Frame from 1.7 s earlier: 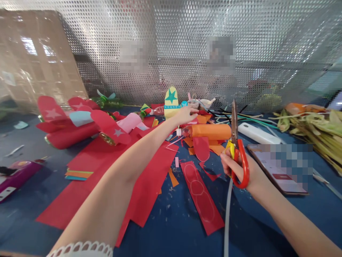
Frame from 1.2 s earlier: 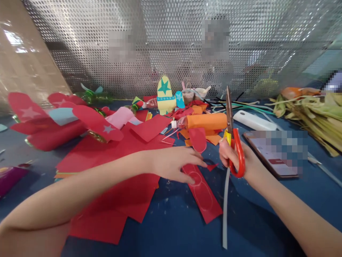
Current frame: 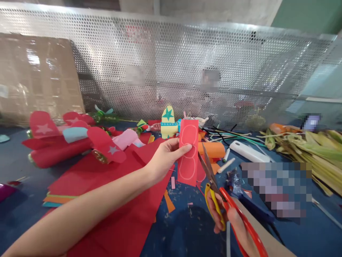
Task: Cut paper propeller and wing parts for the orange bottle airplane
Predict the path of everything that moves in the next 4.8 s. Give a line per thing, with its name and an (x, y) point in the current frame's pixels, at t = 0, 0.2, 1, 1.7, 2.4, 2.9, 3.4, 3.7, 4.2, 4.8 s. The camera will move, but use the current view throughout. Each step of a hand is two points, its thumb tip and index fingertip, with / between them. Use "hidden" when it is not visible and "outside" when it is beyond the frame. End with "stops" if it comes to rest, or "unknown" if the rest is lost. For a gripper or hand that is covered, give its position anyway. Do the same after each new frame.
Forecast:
red paper strip with propeller outline: (189, 151) (189, 155) (194, 153) (196, 154) (194, 157) (196, 156) (196, 153) stops
left hand: (195, 146)/(193, 147) (196, 147)/(192, 150) (201, 162)/(198, 151) (202, 162)/(190, 154) (202, 163)/(191, 154) (193, 151)/(181, 143) (190, 151)/(197, 142) (193, 154)/(199, 141) (194, 154)/(199, 135) (193, 155)/(199, 134)
right hand: (207, 205)/(201, 193) (204, 212)/(203, 209) (219, 217)/(200, 201) (229, 222)/(197, 194) (235, 226)/(201, 204) (231, 222)/(219, 219) (228, 224)/(219, 218) (232, 223)/(211, 212) (235, 230)/(221, 217) (237, 230)/(216, 216)

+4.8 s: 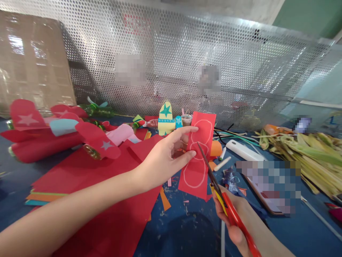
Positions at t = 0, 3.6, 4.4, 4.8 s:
red paper strip with propeller outline: (198, 151) (198, 160) stops
left hand: (193, 152)/(199, 131) (196, 160)/(193, 152) (194, 157)/(190, 147) (194, 156)/(187, 144)
right hand: (239, 231)/(213, 214) (231, 218)/(217, 215) (233, 222)/(221, 218) (234, 223)/(222, 219)

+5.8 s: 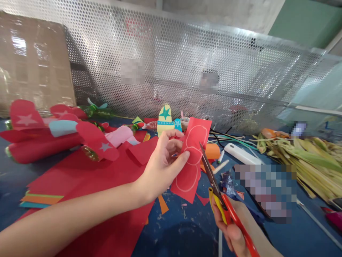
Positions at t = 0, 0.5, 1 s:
right hand: (230, 231)/(219, 221) (238, 233)/(223, 223) (237, 235)/(223, 222)

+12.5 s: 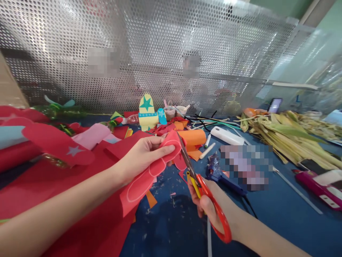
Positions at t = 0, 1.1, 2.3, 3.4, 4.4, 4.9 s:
scissors with red and yellow handles: (195, 178) (194, 179) (195, 181) (195, 181) (202, 172) (199, 178)
red paper strip with propeller outline: (157, 167) (159, 173) (159, 178) (157, 177) (169, 156) (160, 170)
left hand: (179, 147)/(176, 154) (181, 150)/(177, 159) (180, 152)/(180, 162) (178, 151)/(179, 160) (166, 146)/(172, 147) (192, 177)/(181, 178)
right hand: (202, 198)/(195, 199) (200, 205)/(187, 195) (206, 206)/(191, 200) (202, 203)/(201, 203) (221, 169)/(200, 193) unknown

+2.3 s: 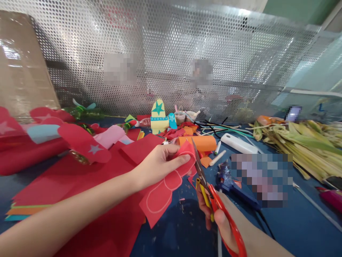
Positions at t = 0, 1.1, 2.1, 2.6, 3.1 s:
scissors with red and yellow handles: (207, 186) (208, 187) (215, 178) (211, 184) (208, 191)
red paper strip with propeller outline: (173, 180) (170, 179) (182, 160) (173, 173) (162, 163)
left hand: (194, 157)/(193, 166) (191, 156)/(192, 164) (179, 150)/(185, 151) (206, 182)/(193, 182) (190, 155)/(190, 177)
right hand: (221, 212)/(202, 206) (217, 209)/(213, 210) (236, 177)/(211, 200) unknown

